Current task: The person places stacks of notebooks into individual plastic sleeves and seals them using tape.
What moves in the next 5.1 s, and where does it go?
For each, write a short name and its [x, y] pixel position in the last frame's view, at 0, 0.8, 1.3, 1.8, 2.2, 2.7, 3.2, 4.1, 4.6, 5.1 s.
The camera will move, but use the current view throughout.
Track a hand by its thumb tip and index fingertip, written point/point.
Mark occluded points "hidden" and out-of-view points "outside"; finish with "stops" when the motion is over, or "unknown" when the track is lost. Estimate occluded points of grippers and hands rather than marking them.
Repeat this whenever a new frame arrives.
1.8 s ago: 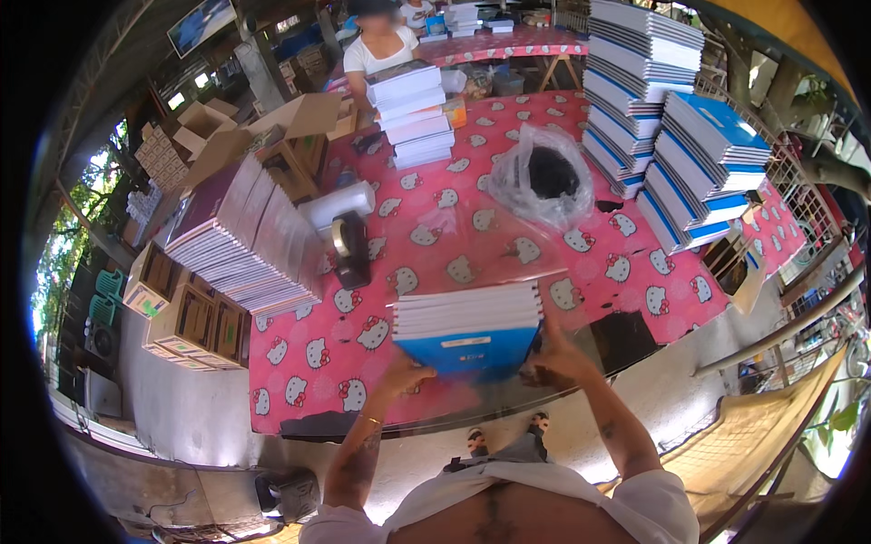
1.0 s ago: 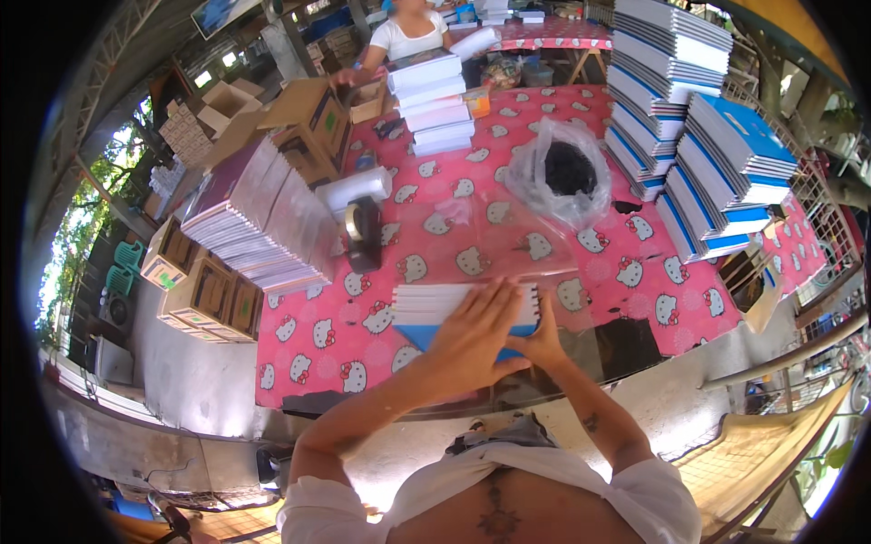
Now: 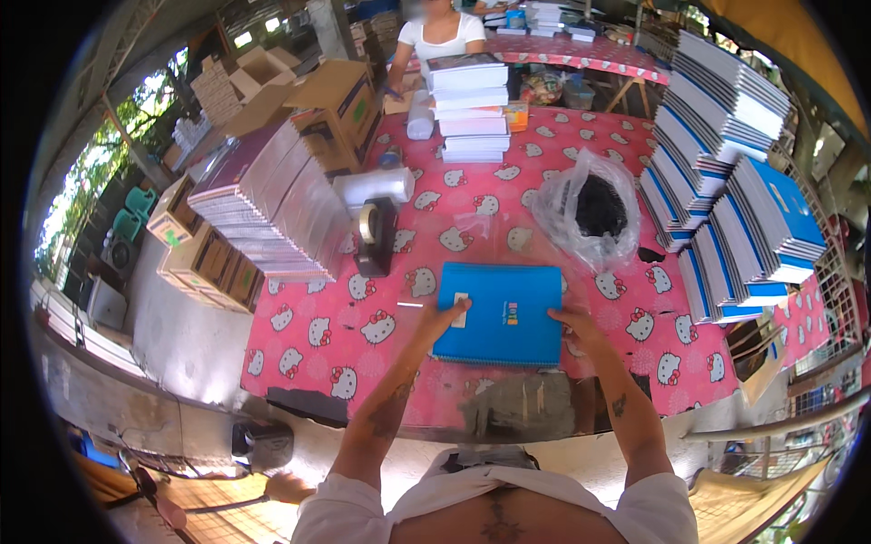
clear plastic wrapping sheet: [495, 333] [491, 352] [492, 335] [497, 316] [496, 308] [505, 307] [508, 302] [503, 299] [502, 298] [496, 309]
left hand: [465, 302]/[460, 304] [426, 422]/[422, 411] [426, 413]/[424, 404] [408, 315]/[404, 314] [501, 236]/[498, 232] [504, 224]/[497, 209] [496, 217]/[494, 204] [475, 210]/[478, 206] [482, 218]/[484, 212] [482, 312]/[485, 304]
right hand: [551, 311]/[546, 311] [548, 428]/[544, 419] [538, 413]/[543, 405] [555, 362]/[558, 345] [466, 379]/[472, 346] [470, 376]/[476, 345] [475, 379]/[478, 347] [474, 379]/[475, 348] [474, 380]/[474, 347] [461, 376]/[467, 342]

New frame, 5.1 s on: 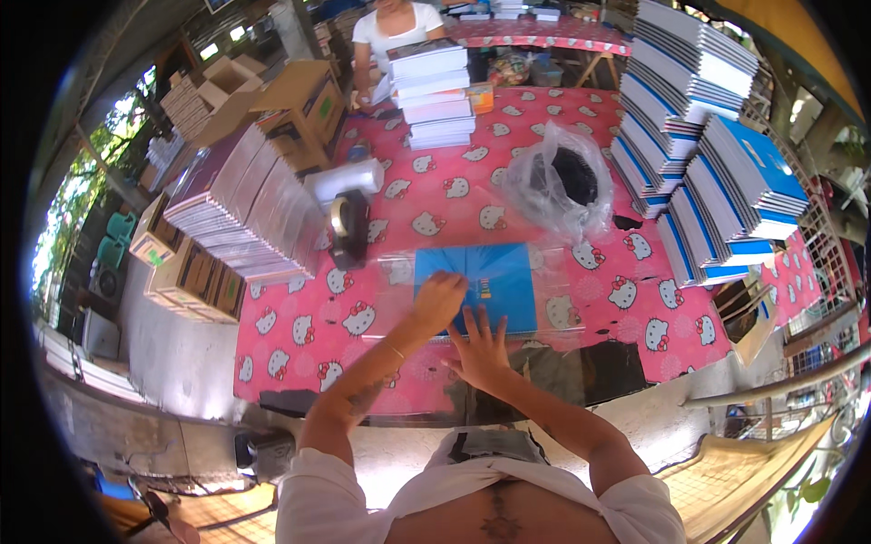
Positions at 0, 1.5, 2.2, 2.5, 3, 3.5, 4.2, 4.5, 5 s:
stack of blue spiral notebooks with purple back: [475, 288] [475, 288] [475, 288] [475, 288] [475, 288] [478, 296] [477, 308] stops
clear plastic wrapping sheet: [476, 290] [470, 292] [467, 293] [473, 294] [475, 292] [477, 297] [478, 321] stops
left hand: [462, 294]/[464, 285] [468, 320]/[470, 298] [339, 268]/[341, 270] [421, 291]/[421, 292] [474, 311]/[454, 307] [464, 333]/[467, 340] [448, 410]/[428, 365] [464, 404]/[460, 374] [424, 371]/[419, 356]
right hand: [447, 360]/[450, 324] [493, 341]/[488, 308] [494, 345]/[490, 309] [494, 347]/[492, 311] [484, 329]/[489, 297] [489, 257]/[497, 254] [522, 416]/[536, 366] [496, 404]/[500, 371] [525, 379]/[522, 368]

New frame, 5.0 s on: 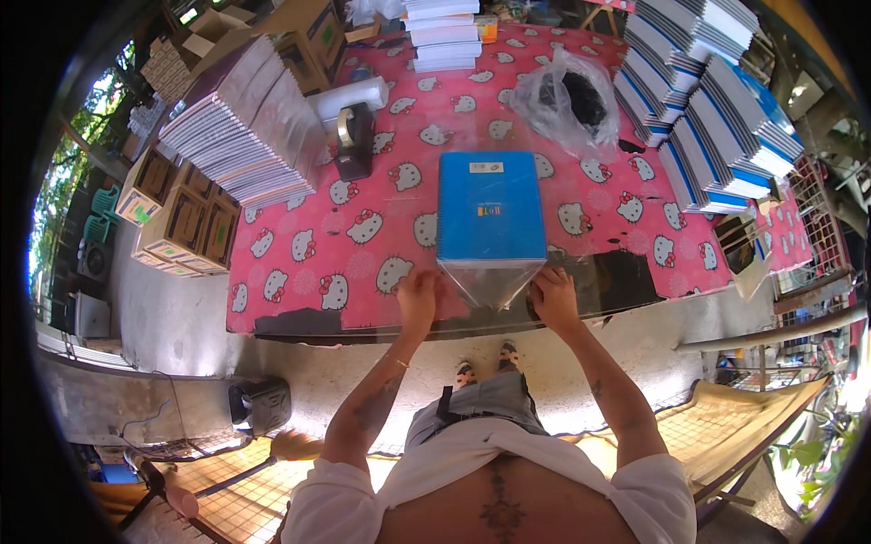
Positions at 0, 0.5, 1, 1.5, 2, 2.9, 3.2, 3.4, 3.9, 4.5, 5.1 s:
clear plastic wrapping sheet: [490, 222] [492, 221] [492, 215] [492, 210] [492, 198] [501, 210] [495, 211] [483, 205] stops
left hand: [434, 278]/[428, 263] [444, 265]/[431, 256] [467, 296]/[473, 272] [488, 276]/[490, 269] [484, 247]/[484, 242] [350, 160]/[352, 162] [348, 163]/[343, 163] [347, 153]/[348, 154] [335, 164]/[325, 166] [493, 242]/[481, 235] [465, 203]/[434, 163]
right hand: [538, 286]/[534, 275] [540, 260]/[547, 250] [523, 291]/[514, 273] [511, 293]/[513, 274] [492, 262]/[493, 246] [520, 260]/[561, 219] [515, 260]/[557, 219] [503, 253]/[545, 212] [510, 259]/[551, 216] [502, 257]/[544, 215] [506, 242]/[547, 210]

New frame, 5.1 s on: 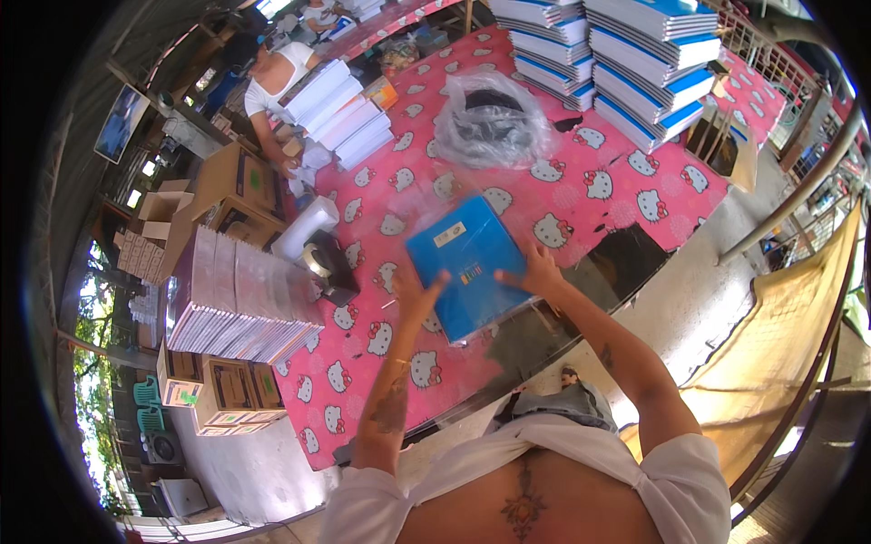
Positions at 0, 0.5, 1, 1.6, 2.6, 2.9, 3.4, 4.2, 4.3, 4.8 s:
stack of blue spiral notebooks with purple back: [468, 267] [457, 259] [390, 300] [419, 295] [429, 291] stops
clear plastic wrapping sheet: [468, 264] [443, 248] [370, 297] [354, 302] [349, 309] [360, 307] [378, 299] [412, 282] [422, 281] [412, 283]
left hand: [447, 275]/[401, 254] [408, 280]/[384, 246] [405, 343]/[369, 354] [317, 293]/[314, 286] [335, 301]/[332, 304] [312, 297]/[308, 277] [331, 280]/[338, 270] [393, 299]/[367, 223] [394, 307]/[381, 243] [374, 282]/[378, 244]
right hand: [502, 287]/[522, 234] [506, 258]/[501, 203] [405, 271]/[395, 235] [403, 278]/[402, 149] [329, 324]/[321, 290] [321, 329]/[318, 291] [444, 307]/[416, 265] [422, 251]/[411, 212] [405, 224]/[405, 201] [419, 255]/[382, 222]

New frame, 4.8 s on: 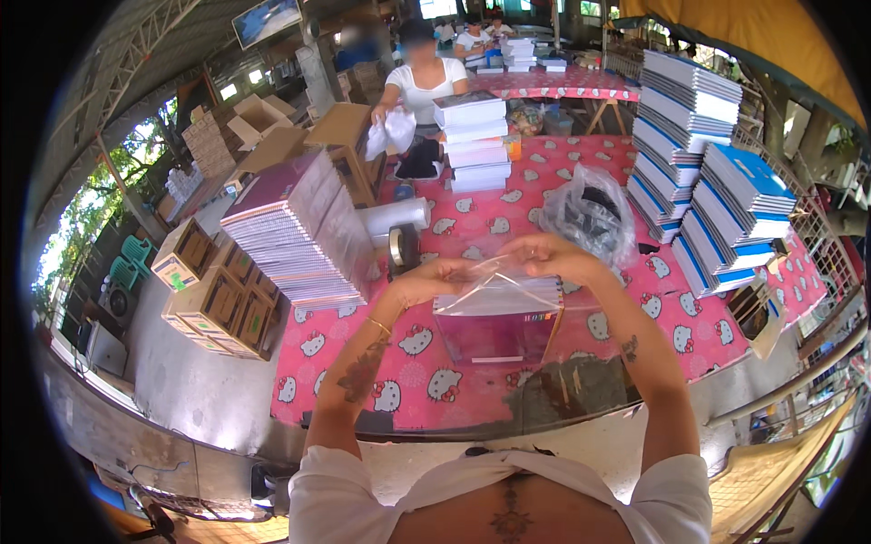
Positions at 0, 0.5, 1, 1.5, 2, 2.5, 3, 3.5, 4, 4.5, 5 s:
stack of blue spiral notebooks with purple back: [498, 316] [498, 316] [498, 316] [498, 316] [498, 316] [498, 316] [485, 303] [250, 159] [264, 178] [270, 165] [270, 165]
clear plastic wrapping sheet: [498, 302] [491, 307] [496, 300] [496, 302] [496, 301] [495, 304] [481, 301] [249, 159] [265, 178] [270, 165] [270, 165]
left hand: [469, 285]/[482, 260] [461, 318]/[470, 292] [486, 275]/[490, 271] [401, 273]/[401, 277] [394, 263]/[391, 266] [495, 314]/[503, 317] [457, 330]/[445, 300] [218, 166]/[207, 182] [211, 193]/[227, 204] [307, 242]/[299, 237] [517, 336]/[501, 310]
right hand: [524, 282]/[500, 245] [521, 314]/[525, 303] [522, 284]/[518, 265] [526, 282]/[523, 268] [525, 282]/[524, 257] [519, 287]/[524, 254] [527, 297]/[534, 272] [572, 217]/[574, 200] [740, 228]/[739, 224] [787, 194]/[783, 203] [786, 150]/[800, 145]

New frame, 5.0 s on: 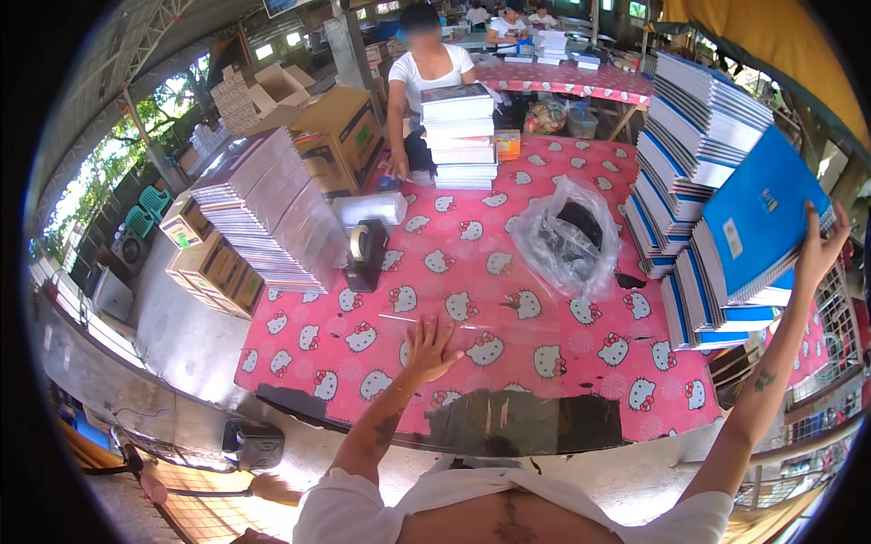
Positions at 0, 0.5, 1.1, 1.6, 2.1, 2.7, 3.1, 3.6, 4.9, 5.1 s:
stack of blue spiral notebooks: [765, 218] [496, 381] [437, 366] [436, 368] [453, 335] [460, 326] stops
clear plastic wrapping sheet: [476, 347] [476, 347] [476, 347] [476, 347] [476, 347] [476, 347] [457, 360] [456, 357] [471, 321] [468, 320]
left hand: [457, 355]/[447, 325] [422, 371]/[437, 324] [394, 375]/[380, 310] [413, 383]/[412, 334] [416, 329]/[414, 326] [433, 319]/[408, 317] [387, 417]/[386, 405] [395, 418]/[392, 408] [504, 242]/[509, 234] [488, 242]/[491, 237]
right hand: [806, 204]/[825, 200] [535, 388]/[570, 333] [453, 392]/[491, 354] [449, 386]/[485, 340] [500, 344]/[498, 347] [507, 326]/[511, 332] [499, 433]/[501, 425] [495, 425]/[499, 419] [436, 381]/[440, 355] [434, 380]/[440, 353]

